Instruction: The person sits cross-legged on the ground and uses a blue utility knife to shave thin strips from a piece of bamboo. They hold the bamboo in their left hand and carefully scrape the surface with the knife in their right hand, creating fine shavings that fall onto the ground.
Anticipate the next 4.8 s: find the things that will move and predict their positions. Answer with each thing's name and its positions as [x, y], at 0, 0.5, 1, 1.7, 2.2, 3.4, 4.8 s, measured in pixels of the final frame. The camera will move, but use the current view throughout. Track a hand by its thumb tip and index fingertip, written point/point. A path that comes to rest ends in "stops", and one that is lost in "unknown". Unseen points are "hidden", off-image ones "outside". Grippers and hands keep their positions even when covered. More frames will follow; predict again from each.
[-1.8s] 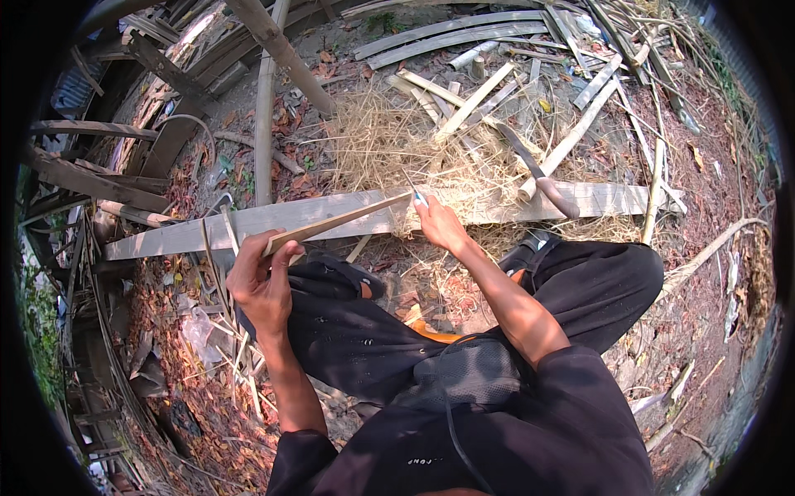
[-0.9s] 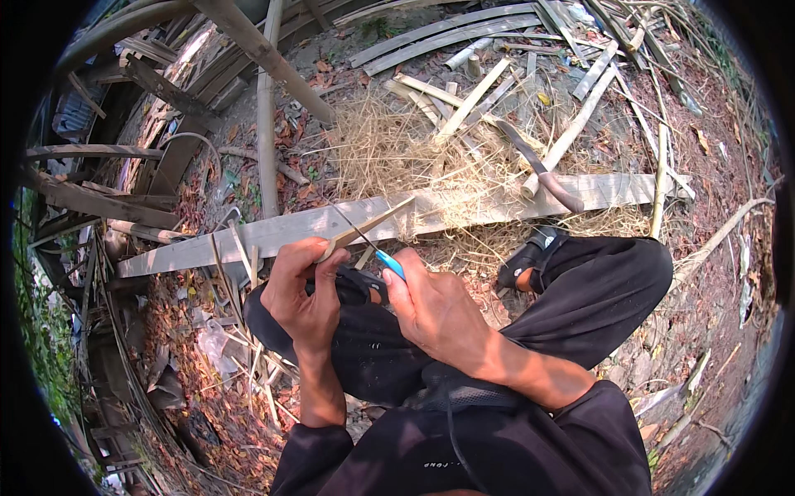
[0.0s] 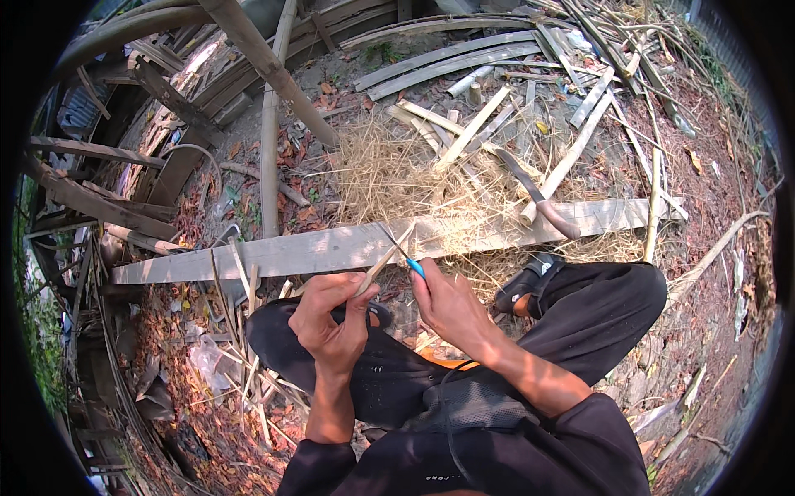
flat bamboo strip: [386, 257] [376, 260] [367, 265] [368, 259] [353, 258] [366, 262] [368, 257]
blue utility knife: [412, 264] [418, 260] [399, 263] [426, 240] [433, 241] [408, 265] [378, 290]
left hand: [369, 285]/[353, 282] [357, 280]/[353, 276] [342, 280]/[333, 274] [336, 273]/[327, 267] [324, 283]/[310, 274] [324, 278]/[315, 270] [326, 282]/[320, 273]
right hand: [416, 278]/[424, 278] [419, 272]/[428, 269] [403, 271]/[412, 267] [426, 246]/[435, 244] [432, 250]/[441, 247] [407, 269]/[417, 265] [378, 304]/[389, 298]

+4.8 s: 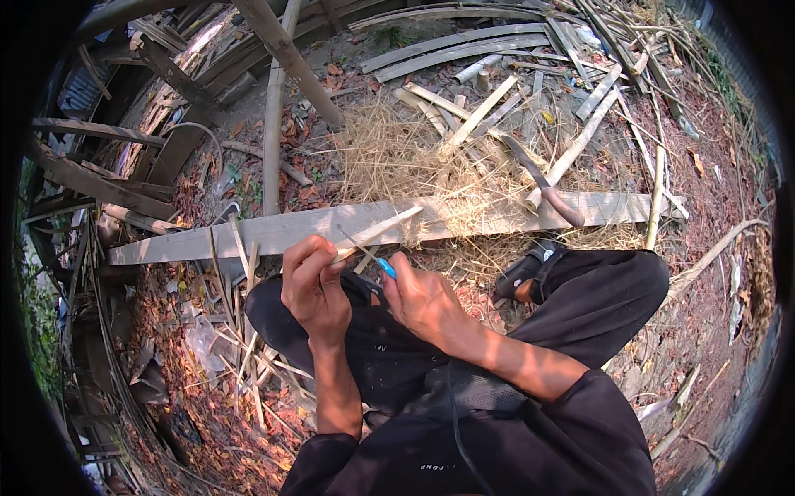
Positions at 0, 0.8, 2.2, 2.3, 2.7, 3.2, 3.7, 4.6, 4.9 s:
flat bamboo strip: [376, 229] [409, 230] [381, 224] [378, 222] [385, 228] [359, 220] [378, 223] [376, 225] [388, 228]
blue utility knife: [384, 265] [447, 228] [436, 225] [435, 222] [428, 229] [438, 221] [377, 261] [382, 263] [386, 265]
left hand: [332, 255]/[326, 245] [375, 233]/[374, 229] [325, 241]/[320, 233] [321, 242]/[315, 234] [332, 255]/[324, 240] [283, 244]/[282, 231] [322, 254]/[315, 240] [330, 243]/[322, 232] [340, 249]/[332, 240]
right hand: [383, 279]/[395, 274] [447, 240]/[453, 240] [438, 226]/[443, 232] [438, 227]/[444, 232] [428, 232]/[435, 235] [431, 225]/[441, 229] [374, 274]/[387, 265] [383, 276]/[395, 269] [388, 284]/[397, 271]

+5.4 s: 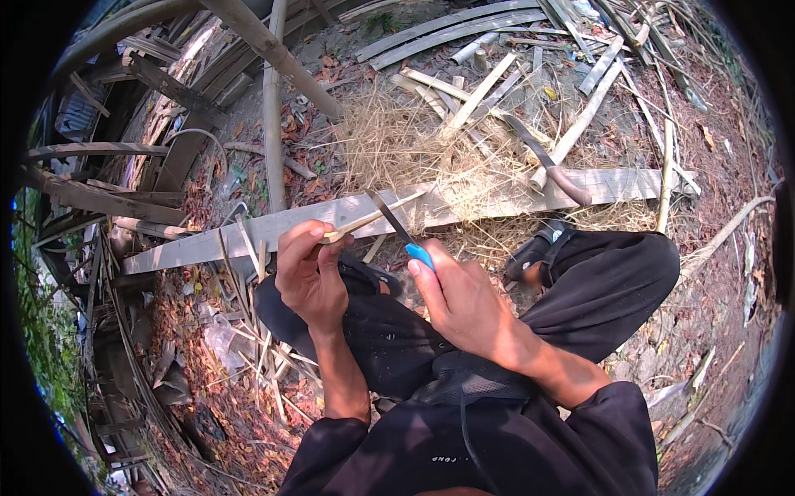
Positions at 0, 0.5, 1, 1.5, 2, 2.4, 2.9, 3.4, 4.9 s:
flat bamboo strip: [376, 215] [381, 216] [372, 216] [371, 218] [381, 216] [354, 215] [357, 208] [348, 216] [360, 216]
blue utility knife: [416, 252] [444, 255] [395, 236] [406, 212] [431, 199] [438, 201] [433, 206] [429, 210] [376, 235]
left hand: [332, 241]/[319, 231] [335, 245]/[327, 238] [317, 245]/[310, 239] [319, 244]/[307, 236] [324, 241]/[312, 233] [281, 244]/[268, 232] [292, 239]/[279, 233] [286, 249]/[273, 245] [322, 249]/[309, 247]
right hand: [415, 266]/[424, 264] [443, 254]/[453, 254] [400, 247]/[411, 241] [412, 217]/[422, 214] [431, 210]/[436, 207] [443, 210]/[447, 205] [432, 217]/[438, 211] [432, 214]/[439, 212] [382, 254]/[393, 247]

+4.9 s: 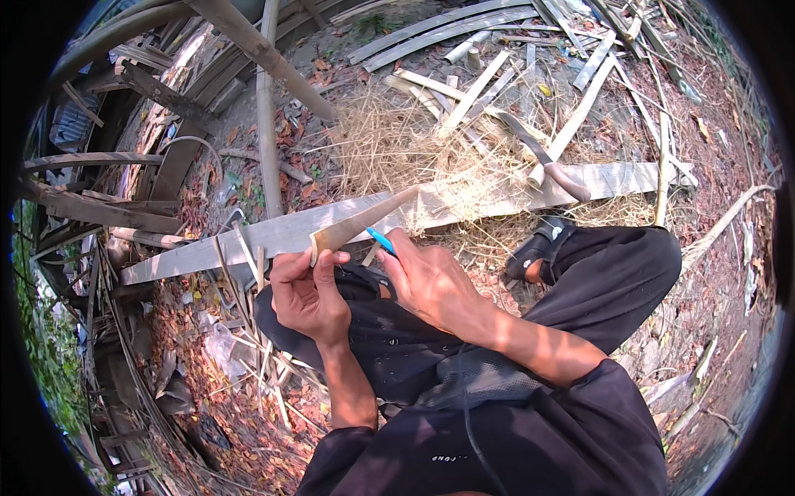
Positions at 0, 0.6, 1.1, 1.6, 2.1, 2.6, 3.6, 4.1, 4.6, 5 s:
blue utility knife: [379, 238] [385, 238] [395, 223] [404, 215] [421, 209] [436, 206] [442, 200] [381, 250] [365, 253] [408, 237]
left hand: [325, 255]/[311, 253] [328, 256]/[315, 254] [327, 252]/[314, 252] [316, 252]/[303, 251] [317, 251]/[306, 252] [320, 254]/[307, 255] [308, 255]/[294, 253] [321, 257]/[308, 251] [325, 250]/[313, 243] [330, 249]/[319, 240]
right hand: [386, 257]/[396, 250] [396, 247]/[408, 242] [406, 236]/[418, 231] [406, 228]/[417, 221] [419, 219]/[427, 214] [431, 215]/[440, 212] [435, 205]/[446, 208] [385, 273]/[392, 257] [377, 273]/[393, 259] [410, 254]/[421, 248]

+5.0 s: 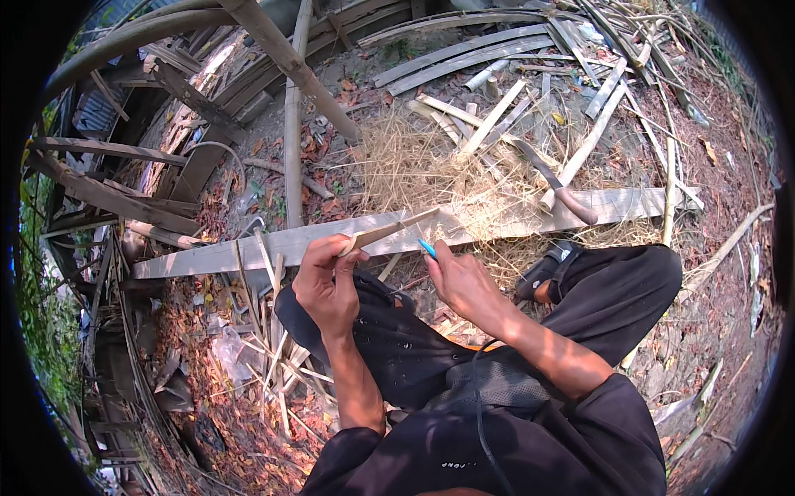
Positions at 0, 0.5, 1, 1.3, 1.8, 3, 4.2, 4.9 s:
flat bamboo strip: [391, 229] [394, 227] [385, 232] [392, 224] [418, 217] [444, 200] [430, 206] [437, 205]
blue utility knife: [426, 248] [422, 234] [430, 224] [459, 215] [439, 198] [463, 174] [448, 183] [454, 184]
left hand: [356, 251]/[347, 242] [353, 250]/[343, 240] [353, 251]/[342, 243] [348, 249]/[337, 241] [409, 427]/[405, 403] [345, 469]/[372, 469] outside outside
right hand: [427, 263]/[437, 259] [434, 247]/[445, 243] [440, 234]/[449, 232] [451, 225]/[462, 221] [418, 219]/[431, 213] [425, 201]/[438, 193] [424, 207]/[438, 202] [417, 208]/[436, 201]

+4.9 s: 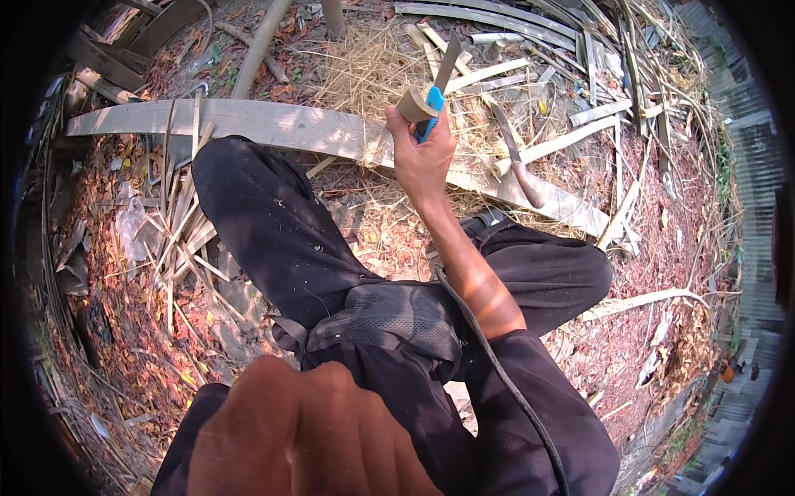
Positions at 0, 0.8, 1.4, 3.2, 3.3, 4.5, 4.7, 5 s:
flat bamboo strip: [407, 112] [399, 119] [394, 101] [379, 117] [379, 118] [368, 112] [389, 122] [357, 103]
blue utility knife: [435, 99] [424, 105] [418, 102] [374, 152] [372, 155] [389, 148] [397, 154] [408, 162]
left hand: outside outside [386, 89]/[395, 53] [335, 127]/[338, 108] [334, 126]/[337, 106] [321, 106]/[324, 86] [353, 126]/[356, 108] [304, 102]/[302, 85]
right hand: [385, 105]/[408, 107] [383, 117]/[395, 123] [394, 118]/[405, 106] [364, 171]/[376, 166] [368, 169]/[380, 165] [390, 162]/[397, 163] [400, 167]/[406, 171] [405, 170]/[411, 176]

